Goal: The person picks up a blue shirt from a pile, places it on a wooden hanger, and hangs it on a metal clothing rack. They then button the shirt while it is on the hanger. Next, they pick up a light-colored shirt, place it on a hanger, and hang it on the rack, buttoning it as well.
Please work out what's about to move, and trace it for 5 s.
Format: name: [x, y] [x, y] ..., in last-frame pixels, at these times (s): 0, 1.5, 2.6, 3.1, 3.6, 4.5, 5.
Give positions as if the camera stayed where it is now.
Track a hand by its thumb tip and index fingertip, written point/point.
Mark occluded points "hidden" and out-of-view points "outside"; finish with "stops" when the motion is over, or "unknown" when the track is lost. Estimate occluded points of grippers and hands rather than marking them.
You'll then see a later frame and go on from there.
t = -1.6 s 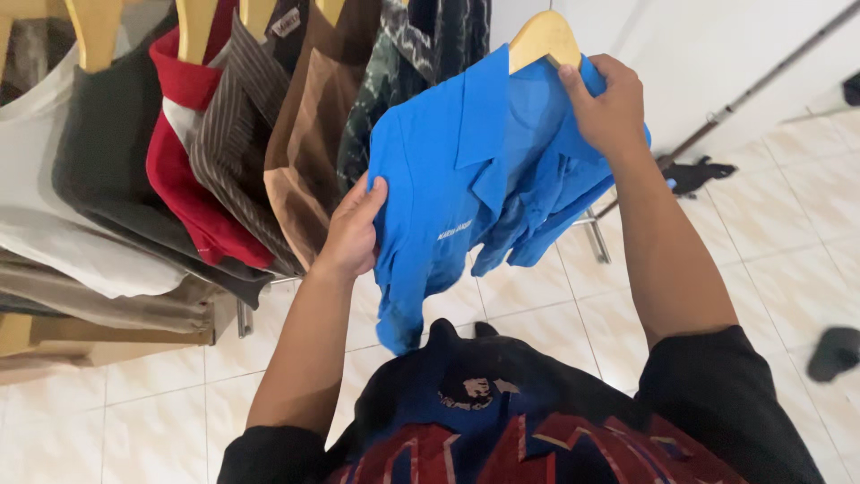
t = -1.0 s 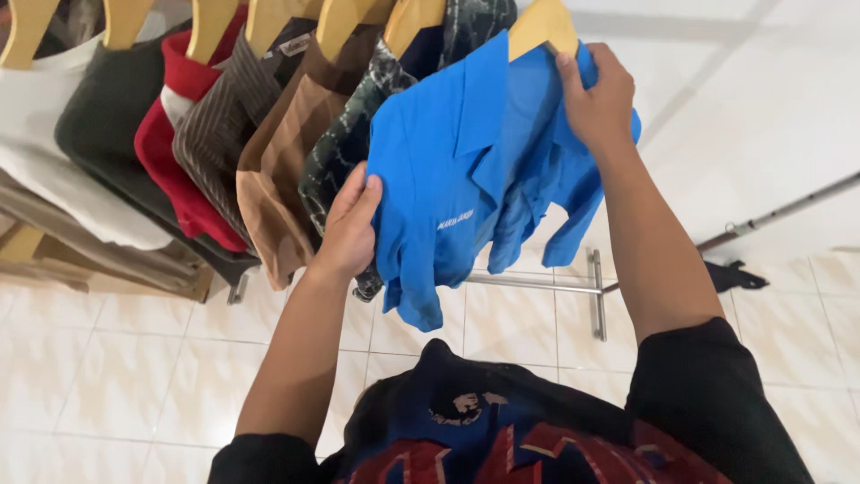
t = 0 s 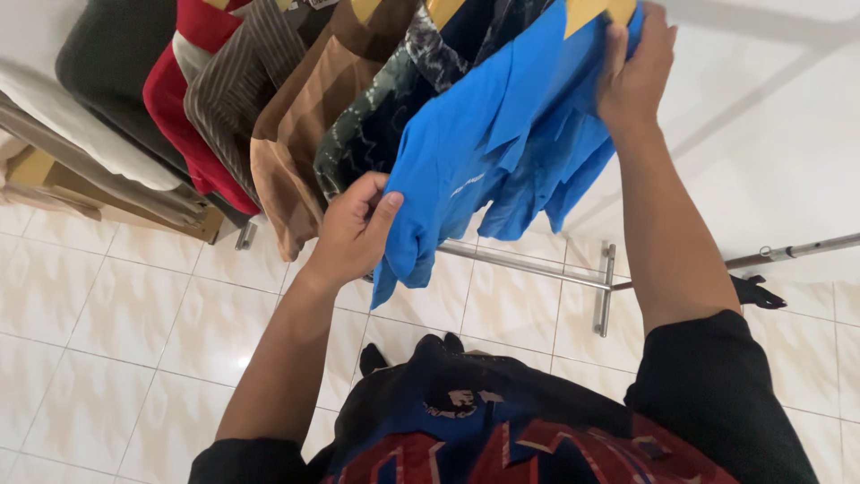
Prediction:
blue collared shirt: [494, 141] [459, 144] stops
brown striped shirt: [235, 101] [235, 101] [187, 147] [165, 169] [206, 174] [210, 179] [262, 187]
left hand: [396, 197]/[401, 200] [345, 256]/[317, 222] [316, 260]/[323, 271] [313, 295]/[304, 292] [302, 281]/[295, 281] [303, 293]/[299, 289] [304, 323]/[303, 321]
right hand: [614, 19]/outside [374, 298]/[377, 294] [336, 294]/[324, 278] [347, 299]/[336, 291] [362, 274]/[369, 282] [330, 308]/[343, 278] [381, 258]/[386, 259]

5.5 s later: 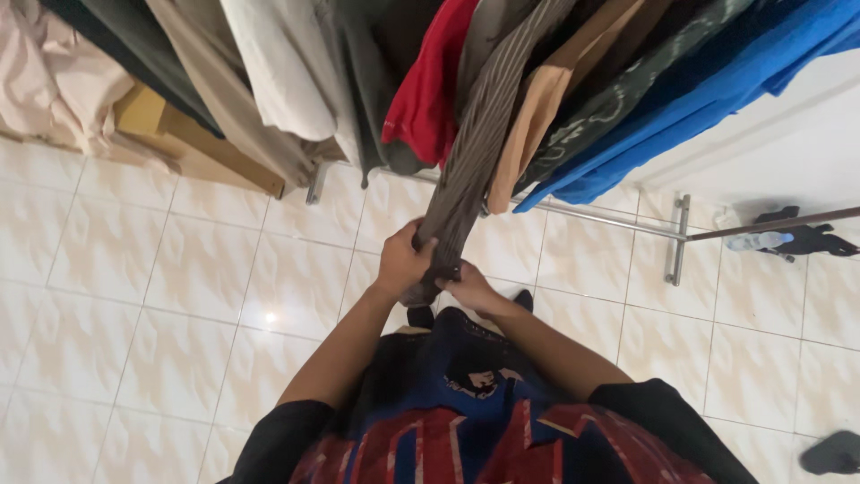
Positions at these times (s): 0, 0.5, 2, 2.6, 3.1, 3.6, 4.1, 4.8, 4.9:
blue collared shirt: [699, 94] [699, 94] [798, 49] [788, 68] [808, 57] [840, 42] [802, 50] [827, 53] [822, 48]
brown striped shirt: [481, 128] outside stops
left hand: [436, 240]/[425, 217] [410, 240]/[391, 224] [697, 195]/[697, 182] [712, 201]/[716, 176] [702, 162]/[691, 153] [663, 158]/[657, 150] [663, 159]/[657, 150] [707, 147]/[693, 147] [710, 144]/[695, 144]
right hand: [437, 282]/[435, 268] [512, 251]/[510, 239] [703, 115]/[702, 115] [711, 169]/[710, 161] [696, 196]/[698, 170] [756, 66]/[814, 60] [752, 93]/[756, 107] [780, 120]/[793, 103] [783, 113]/[810, 85]

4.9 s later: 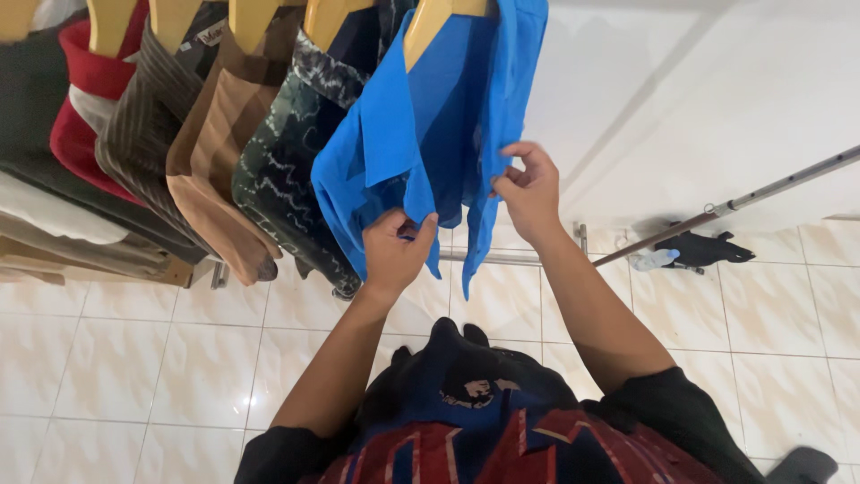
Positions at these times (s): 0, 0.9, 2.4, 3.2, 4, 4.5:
blue collared shirt: [433, 148] [439, 107] [420, 130] [417, 138] [427, 131] [413, 139]
left hand: [434, 215]/[427, 216] [441, 188]/[433, 181] [442, 179]/[441, 179] [441, 182]/[443, 182] [431, 191]/[423, 196] [434, 192]/[437, 187]
right hand: [497, 178]/[503, 156] [474, 124]/[493, 99] [452, 190]/[452, 184] [461, 184]/[456, 180] [468, 175]/[468, 170] [452, 183]/[450, 173]

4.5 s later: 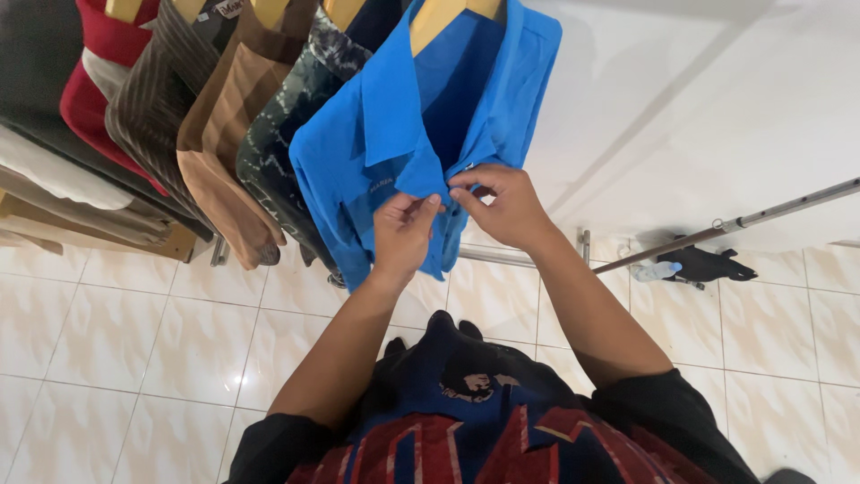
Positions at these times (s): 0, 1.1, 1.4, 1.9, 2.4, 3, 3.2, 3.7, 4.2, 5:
blue collared shirt: [419, 145] [414, 148] [420, 147] [421, 143] [429, 143] [428, 147] [429, 149] [425, 148] [427, 136] [436, 118]
left hand: [436, 199]/[439, 195] [452, 198]/[448, 187] [453, 200]/[449, 190] [454, 200]/[455, 190] [455, 198]/[459, 187] [457, 198]/[456, 194] [461, 206]/[462, 195] [457, 213]/[443, 195] [437, 188]/[439, 178] [440, 184]/[425, 167]
right hand: [455, 193]/[453, 183] [454, 208]/[449, 192] [464, 194]/[458, 194] [464, 195]/[462, 187] [466, 197]/[457, 192] [468, 193]/[456, 192] [471, 205]/[456, 202] [466, 209]/[466, 202] [474, 157]/[471, 155] [444, 171]/[441, 169]

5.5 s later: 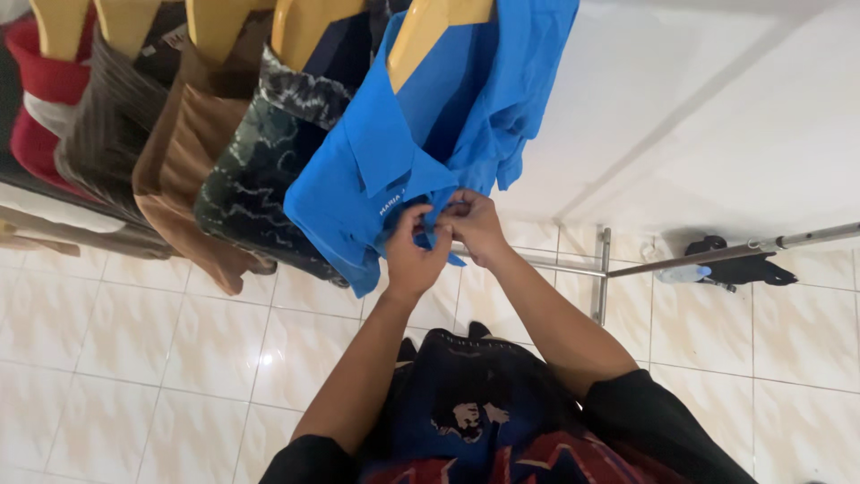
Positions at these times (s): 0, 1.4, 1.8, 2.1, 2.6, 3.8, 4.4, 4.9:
left hand: [448, 225]/[428, 205] [426, 241]/[417, 239] [446, 242]/[439, 235] [444, 243]/[438, 236] [438, 253]/[443, 241] [452, 242]/[449, 239] [448, 241]/[445, 238] [447, 252]/[454, 239]
right hand: [440, 219]/[442, 205] [448, 224]/[446, 219] [459, 232]/[455, 230] stops

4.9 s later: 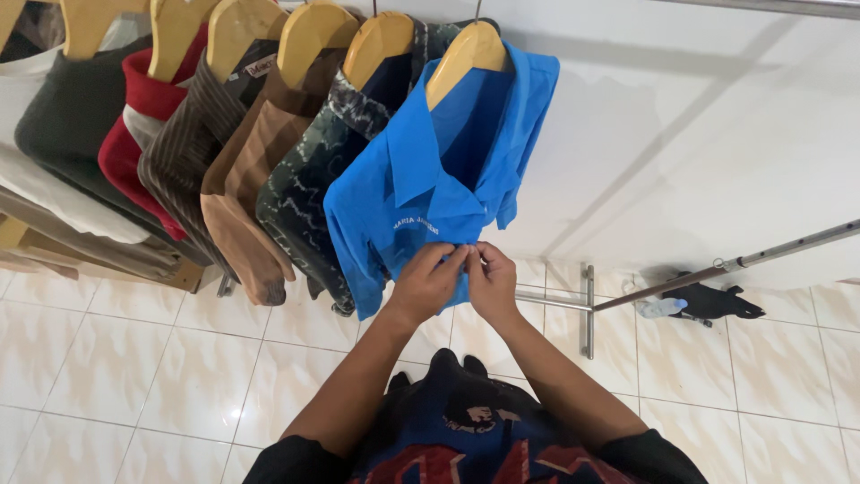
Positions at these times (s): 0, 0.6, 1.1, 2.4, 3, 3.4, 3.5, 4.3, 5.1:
left hand: [458, 259]/[465, 246] [445, 252]/[446, 245] [455, 274]/[439, 257] [447, 280]/[442, 275] [449, 281]/[444, 273] [453, 283]/[453, 273] [454, 282]/[455, 274] [449, 280]/[450, 263] [454, 280]/[452, 270]
right hand: [469, 248]/[461, 249] [475, 246]/[462, 259] [441, 284]/[446, 273] [454, 277]/[456, 269] [455, 277]/[454, 273] [459, 275]/[452, 271] [460, 274]/[452, 270] [451, 273]/[446, 275] [462, 269]/[475, 263]

